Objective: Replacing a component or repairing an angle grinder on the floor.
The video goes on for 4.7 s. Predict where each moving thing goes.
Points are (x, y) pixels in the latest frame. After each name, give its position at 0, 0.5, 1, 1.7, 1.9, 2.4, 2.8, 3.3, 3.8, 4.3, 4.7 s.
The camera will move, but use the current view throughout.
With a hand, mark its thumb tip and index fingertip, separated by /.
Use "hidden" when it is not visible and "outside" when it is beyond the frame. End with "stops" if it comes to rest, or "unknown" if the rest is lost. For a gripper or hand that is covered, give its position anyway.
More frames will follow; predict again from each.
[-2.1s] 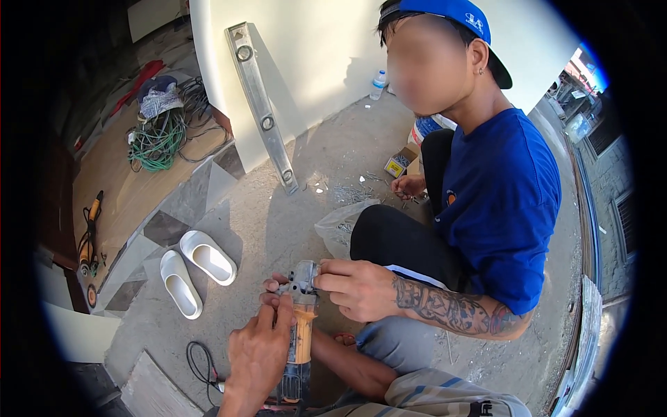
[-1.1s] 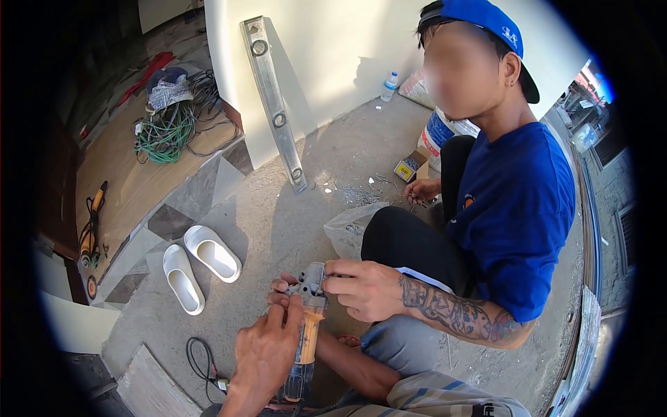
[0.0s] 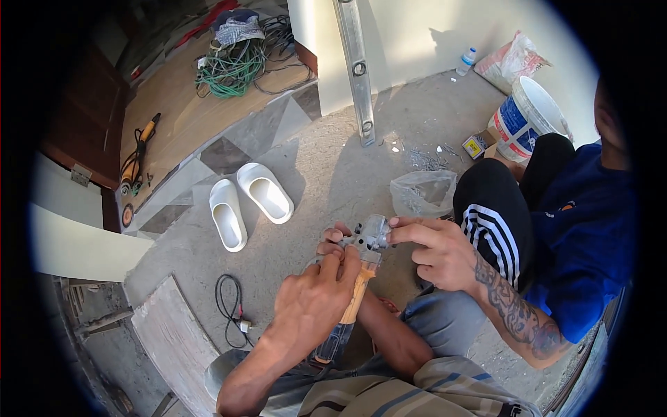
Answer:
orange angle grinder with metal head: (355, 290) (358, 289) (349, 292) (345, 291) (346, 289) (311, 285) (316, 285) (319, 286) (311, 290) (291, 255) (295, 276)
blue and silver cutting disc: hidden hidden hidden hidden (253, 254) (274, 297) (286, 294) (295, 289) (296, 292) stops
left hand: (338, 282)/(348, 251) (340, 283)/(352, 252) (337, 285)/(345, 256) (291, 269)/(293, 235) (249, 252)/(241, 222) (278, 278)/(272, 272) (286, 285)/(284, 282) (291, 283)/(289, 279) (299, 297)/(312, 279) (311, 289)/(277, 234) (305, 301)/(269, 260)
right hand: (340, 227)/(342, 240) (341, 226)/(344, 239) (338, 228)/(324, 232) (345, 225)/(330, 236) (340, 226)/(322, 238) (335, 227)/(288, 237) (335, 227)/(291, 239) (336, 239)/(302, 251) (337, 241)/(309, 245) (331, 217)/(283, 204) (312, 252)/(300, 226)

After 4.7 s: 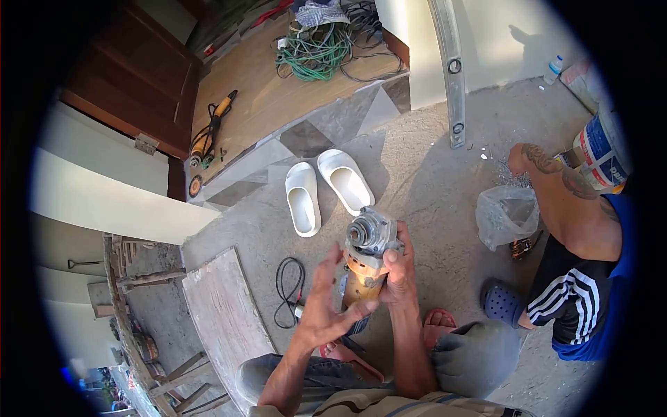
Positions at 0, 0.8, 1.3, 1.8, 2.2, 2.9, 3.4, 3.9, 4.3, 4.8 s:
orange angle grinder with metal head: (365, 273) (389, 270) (414, 254) (418, 279) (390, 292) (367, 293) (373, 293) (373, 297) (372, 295) (378, 296)
black and orange screwdriver: hidden (579, 93) (586, 135) (491, 87) (319, 321) (287, 327) (295, 329) (282, 327) (277, 330) (289, 335)
left hand: (369, 300)/(340, 252) (368, 224)/(366, 214) (569, 134)/(567, 157) (494, 102)/(484, 103) (308, 335)/(293, 320) (288, 343)/(277, 332) (295, 344)/(281, 334) (287, 341)/(273, 325) (281, 342)/(271, 327) (268, 346)/(290, 323)
right hand: (389, 251)/(379, 222) (391, 245)/(383, 221) (487, 268)/(484, 240) (448, 252)/(415, 237) (430, 285)/(385, 244) (399, 297)/(367, 245) (405, 297)/(373, 246) (389, 308)/(367, 249) (381, 305)/(358, 255) (385, 311)/(359, 262)

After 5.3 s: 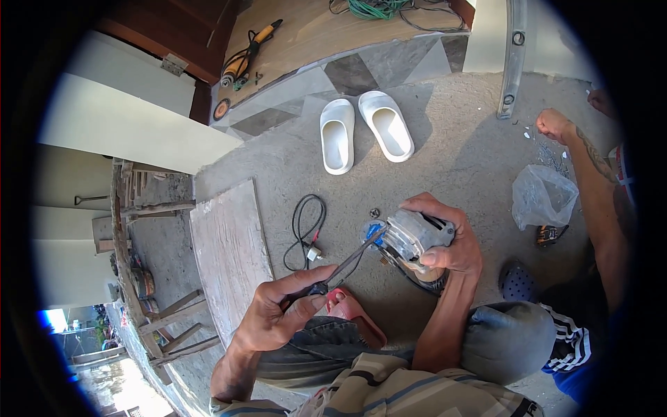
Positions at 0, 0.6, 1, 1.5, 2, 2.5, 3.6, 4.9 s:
orange angle grinder with metal head: (420, 255) (415, 253) (414, 253) (419, 237) (402, 237) (399, 242) (391, 256) (391, 254)
black and orange screwdriver: (322, 286) (319, 284) (319, 277) (370, 259) (361, 270) (364, 304) (360, 313) (359, 311)
left hand: (320, 305)/(331, 272) (317, 302)/(327, 270) (311, 292)/(325, 261) (365, 269)/(376, 249) (354, 275)/(366, 256) (347, 297)/(366, 281) (352, 314)/(362, 297) (357, 315)/(360, 296)
right hand: (429, 263)/(404, 208) (422, 262)/(397, 208) (419, 257)/(396, 209) (441, 228)/(414, 203) (413, 235)/(402, 214) (389, 254)/(396, 233) (373, 261)/(386, 249) (374, 259)/(386, 247)

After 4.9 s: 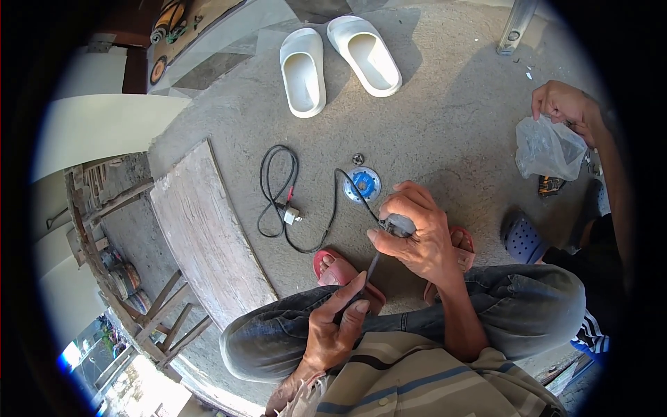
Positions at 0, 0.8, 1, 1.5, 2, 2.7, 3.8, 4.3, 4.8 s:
orange angle grinder with metal head: (398, 226) (411, 197) (403, 195) (428, 188) (420, 186) (496, 172) (433, 213) (425, 214) (394, 228)
blue and silver cutting disc: (362, 185) (362, 185) (362, 185) (362, 185) (362, 185) (362, 185) (361, 186) (355, 182) (403, 220)
black and orange screwdriver: (362, 291) (365, 138) (429, 110) (540, 96) stops
left hand: (363, 305)/(362, 278) (368, 157)/(360, 138) (433, 117)/(427, 106) (389, 122)/(388, 105) (428, 225)/(423, 188) (380, 267)/(371, 267) (351, 187)/(332, 183) (348, 180)/(335, 174) (362, 197)/(351, 199)
right hand: (376, 233)/(392, 216) (397, 191)/(403, 179) (392, 192)/(396, 179) (416, 181)/(418, 162) (417, 219)/(444, 144) (530, 159)/(528, 145) (476, 183)/(433, 169) (471, 180)/(422, 172) (436, 170)/(374, 184)

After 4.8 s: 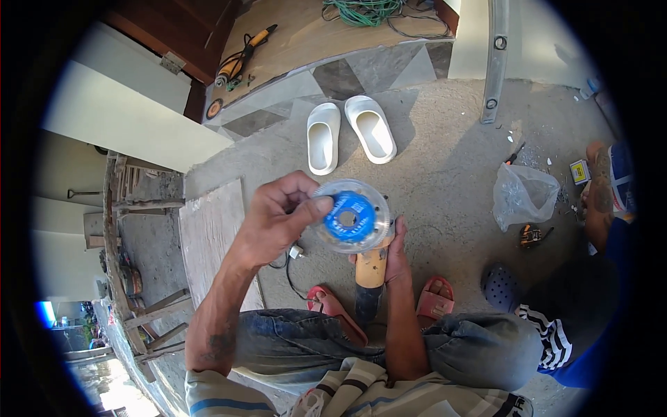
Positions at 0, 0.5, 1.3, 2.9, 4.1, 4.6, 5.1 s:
orange angle grinder with metal head: (371, 261) (358, 259) (363, 255) (365, 252) (356, 256) stops
blue and silver cutting disc: (349, 216) (357, 209) (361, 201) (360, 196) (343, 203) stops
small metal lock nut: hidden hidden (280, 184) (305, 194) (337, 208) stops
left hand: (327, 200)/(323, 204) (339, 202)/(337, 204) (293, 193)/(291, 184) (302, 185)/(304, 186) (327, 220)/(344, 200) (332, 218)/(335, 199) (332, 216)/(333, 198)
right hand: (407, 216)/(359, 225) (395, 220)/(340, 231) (396, 216)/(352, 228) (398, 216)/(371, 206) (381, 223)/(358, 213) (380, 223)/(355, 216) (378, 222)/(351, 219)

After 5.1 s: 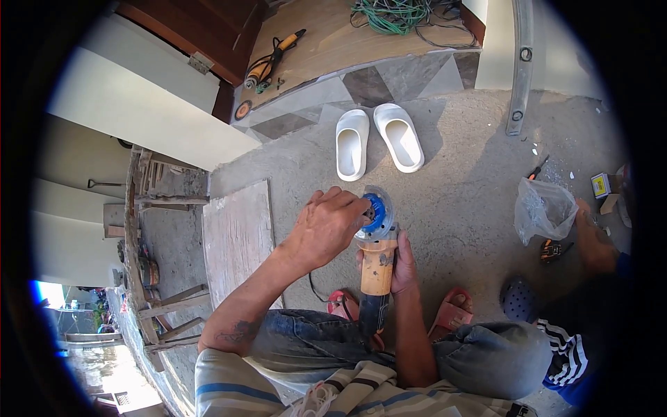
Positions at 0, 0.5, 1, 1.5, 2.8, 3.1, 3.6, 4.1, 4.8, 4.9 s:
blue and silver cutting disc: (370, 212) (371, 212) (374, 213) (375, 213) (372, 212) (370, 213) (367, 212) (382, 207) (358, 215) (353, 216)
left hand: (362, 223)/(364, 206) (362, 223)/(363, 205) (364, 228)/(369, 204) (371, 227)/(375, 205) (367, 225)/(369, 207) (369, 222)/(364, 209) (364, 214)/(362, 209) (374, 225)/(377, 206) (363, 196)/(367, 206) (363, 203)/(364, 205)
right hand: (404, 231)/(378, 226) (404, 233)/(381, 226) (405, 232)/(381, 227) (405, 233)/(380, 227) (403, 233)/(383, 223) (403, 234)/(388, 222) (395, 233)/(396, 215) (410, 230)/(403, 216) (387, 231)/(391, 212) (384, 232)/(389, 213)

